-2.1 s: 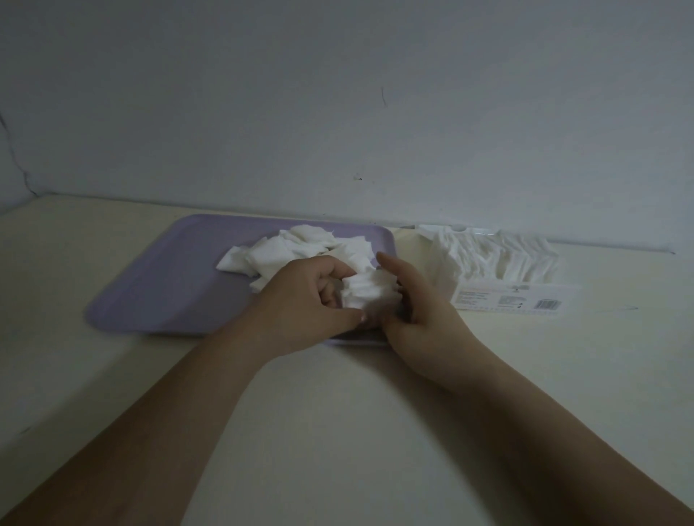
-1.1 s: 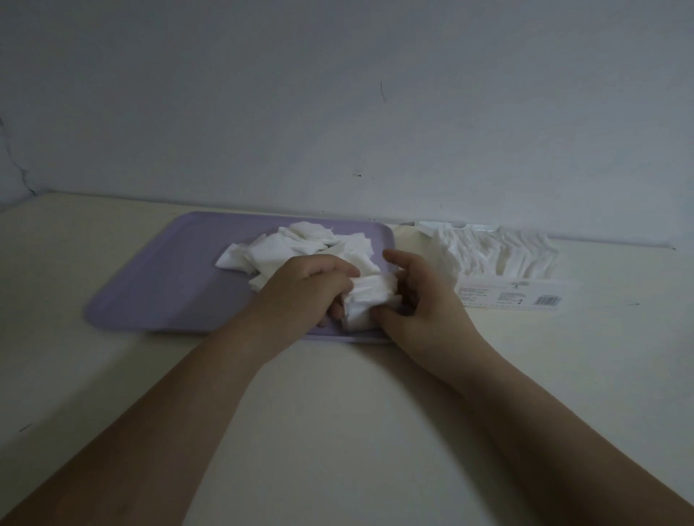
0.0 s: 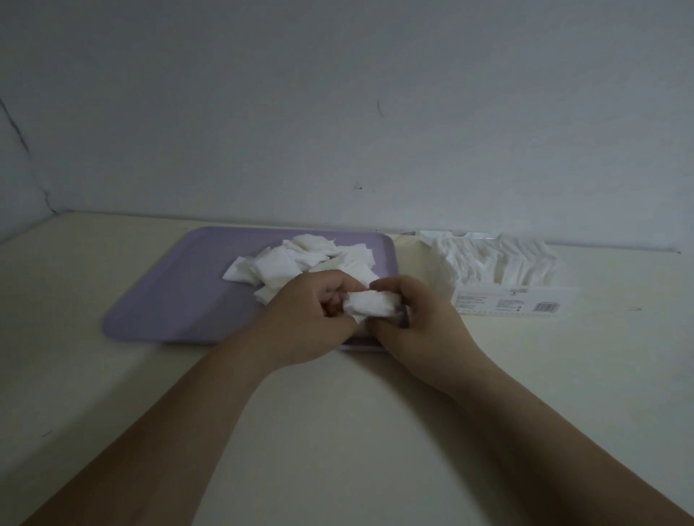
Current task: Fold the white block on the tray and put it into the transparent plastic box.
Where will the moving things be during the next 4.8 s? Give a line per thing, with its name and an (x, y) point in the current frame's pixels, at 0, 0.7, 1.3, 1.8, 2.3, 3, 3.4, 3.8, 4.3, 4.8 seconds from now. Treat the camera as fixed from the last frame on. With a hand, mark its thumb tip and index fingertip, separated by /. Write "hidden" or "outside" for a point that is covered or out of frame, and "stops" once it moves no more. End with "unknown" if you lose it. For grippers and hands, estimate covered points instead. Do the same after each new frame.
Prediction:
stack of white cotton pads: (372, 305) (399, 282) (386, 285) (382, 299) (381, 292) (382, 296) (381, 300) (368, 305) (402, 281) (406, 283)
left hand: (348, 319)/(365, 302) (317, 268)/(327, 254) (362, 281)/(368, 269) (371, 300)/(369, 279) (370, 288)/(370, 275) (372, 288)/(367, 281) (373, 317)/(371, 276) (363, 316)/(364, 301) (350, 289)/(356, 270) (364, 294)/(350, 260)
right hand: (378, 322)/(375, 288) (396, 289)/(411, 263) (384, 300)/(396, 275) (401, 313)/(396, 279) (379, 307)/(386, 272) (400, 306)/(390, 278) (383, 314)/(384, 271) (390, 319)/(375, 268) (408, 289)/(419, 252) (412, 289)/(421, 251)

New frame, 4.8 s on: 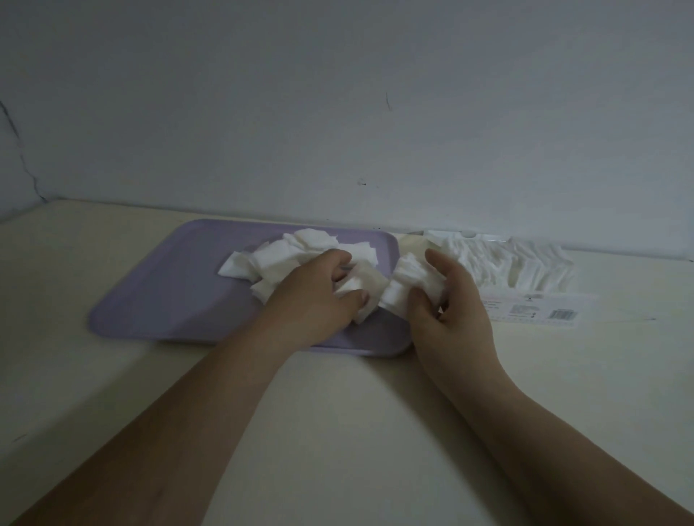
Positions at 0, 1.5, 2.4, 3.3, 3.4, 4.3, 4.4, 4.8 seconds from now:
stack of white cotton pads: (412, 285) (371, 298) (369, 303) (364, 291) (361, 292) (547, 216) (585, 214) (567, 249)
left hand: (366, 295)/(352, 259) (353, 315)/(351, 284) (355, 319)/(344, 301) (371, 328)/(368, 299) (373, 328)/(371, 300) (514, 215)/(518, 219) (513, 227)/(521, 226) (510, 285)/(515, 301)
right hand: (418, 292)/(429, 252) (359, 340)/(378, 275) (381, 316)/(378, 284) (379, 332)/(376, 244) (383, 337)/(376, 242) (540, 224)/(525, 229) (579, 219)/(572, 228) (549, 250)/(569, 247)

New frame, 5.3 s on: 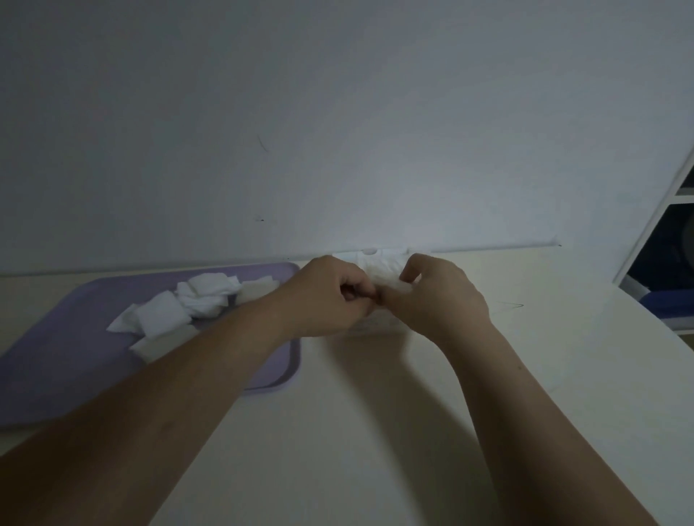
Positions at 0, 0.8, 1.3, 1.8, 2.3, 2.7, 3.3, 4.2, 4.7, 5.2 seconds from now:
stack of white cotton pads: (390, 285) (356, 295) (344, 291) stops
stack of white cotton pads: (209, 290) (209, 290) (209, 290) (209, 290) (211, 297) (231, 313) (210, 303) (247, 321) (236, 317) (237, 318)
left hand: (373, 302)/(374, 304) (348, 303)/(349, 299) (318, 309)/(323, 290) (184, 362)/(172, 295) (191, 327)/(187, 285) (217, 319)/(207, 292) (186, 312)/(188, 302) (220, 322)/(220, 305) (220, 310)/(217, 299) (227, 319)/(210, 309)
right hand: (379, 290)/(403, 287) (368, 280)/(382, 281) (362, 288)/(368, 276) (218, 339)/(221, 281) (249, 306)/(243, 310) (257, 334)/(271, 331) (278, 312)/(280, 286) (273, 309)/(265, 296) (285, 287)/(284, 280) (263, 301)/(239, 293)

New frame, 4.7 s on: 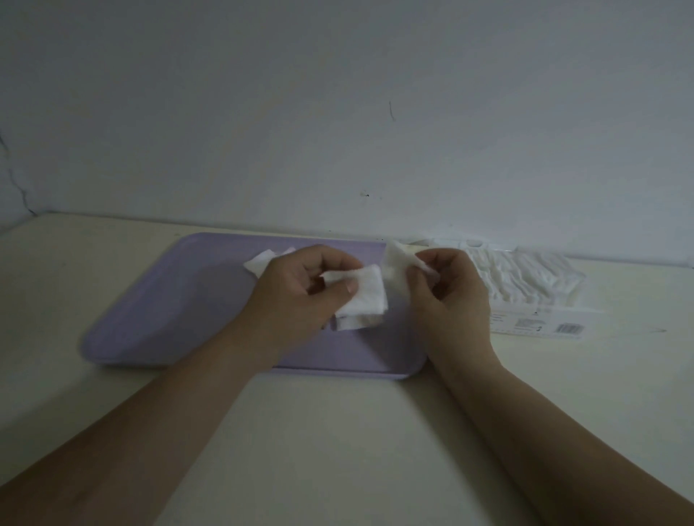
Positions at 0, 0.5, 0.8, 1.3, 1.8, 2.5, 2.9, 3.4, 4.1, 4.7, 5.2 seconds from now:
stack of white cotton pads: (359, 295) (364, 297) (362, 298) (362, 293) (376, 294) (366, 295) (369, 296) (371, 300) (360, 300) (361, 295) (368, 295)
left hand: (351, 285)/(354, 273) (362, 296)/(348, 283) (360, 293)/(344, 284) (361, 286)/(341, 276) (366, 297)/(344, 292) (363, 296)/(351, 264) (364, 296)/(353, 278) (363, 302)/(351, 290) (340, 290)/(353, 282) (338, 285)/(360, 273) (355, 280)/(353, 265)
right hand: (415, 271)/(418, 264) (390, 283)/(375, 271) (386, 281)/(368, 272) (390, 277)/(374, 270) (410, 263)/(402, 270) (393, 267)/(383, 273) (394, 270)/(385, 275) (408, 259)/(397, 269) (369, 309)/(376, 291) (368, 305)/(366, 273) (378, 286)/(380, 288)

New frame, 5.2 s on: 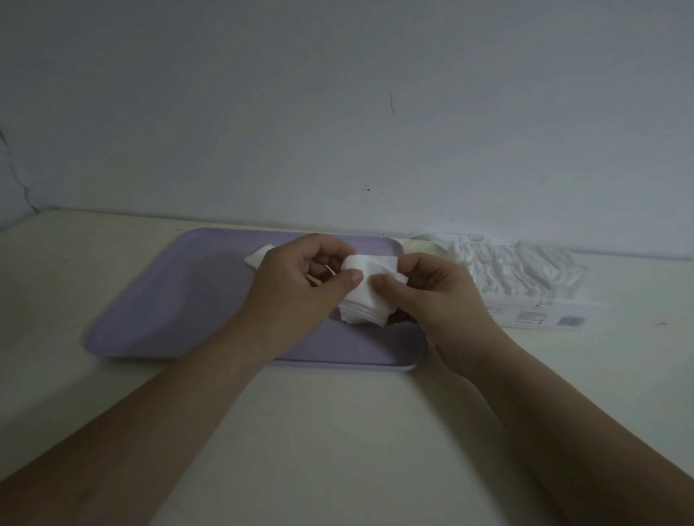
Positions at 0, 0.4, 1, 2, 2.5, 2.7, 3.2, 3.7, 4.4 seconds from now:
stack of white cotton pads: (370, 289) (374, 292) (369, 288) (370, 290) (368, 286) (365, 287) (366, 300) (363, 301) (421, 258)
left hand: (357, 273)/(355, 258) (360, 286)/(355, 277) (359, 288)/(356, 276) (365, 282)/(355, 265) (359, 276)/(349, 268) (355, 273)/(344, 254) (362, 313)/(358, 281) (362, 312)/(357, 305) (364, 310)/(366, 305)
right hand: (380, 278)/(382, 281) (378, 282)/(380, 274) (387, 283)/(382, 266) (388, 273)/(375, 276) (398, 267)/(386, 269) (389, 270)/(376, 270) (382, 299)/(374, 281) (379, 329)/(358, 263) (438, 273)/(438, 235)

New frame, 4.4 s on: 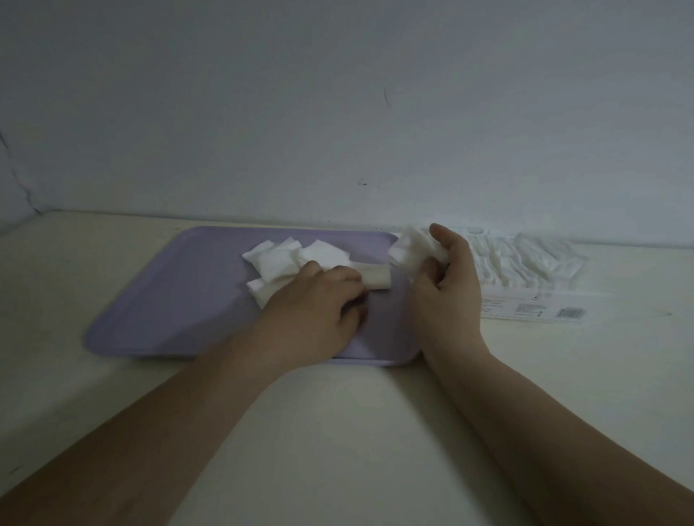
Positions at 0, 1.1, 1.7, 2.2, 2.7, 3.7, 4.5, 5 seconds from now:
stack of white cotton pads: (416, 251) (370, 288) (356, 291) (357, 293) (383, 279) (370, 280) (362, 289) (362, 289)
left hand: (360, 304)/(363, 300) (356, 305)/(357, 304) (344, 300)/(339, 285) (344, 298)/(346, 290) (332, 281)/(323, 284) (342, 265)/(342, 249) (347, 283)/(356, 273) (343, 277)/(352, 281)
right hand: (434, 266)/(434, 227) (386, 280)/(384, 262) (353, 308)/(356, 279) (381, 296)/(357, 255) (393, 277)/(393, 254) (390, 277)/(395, 255) (355, 323)/(364, 260) (366, 310)/(361, 261)

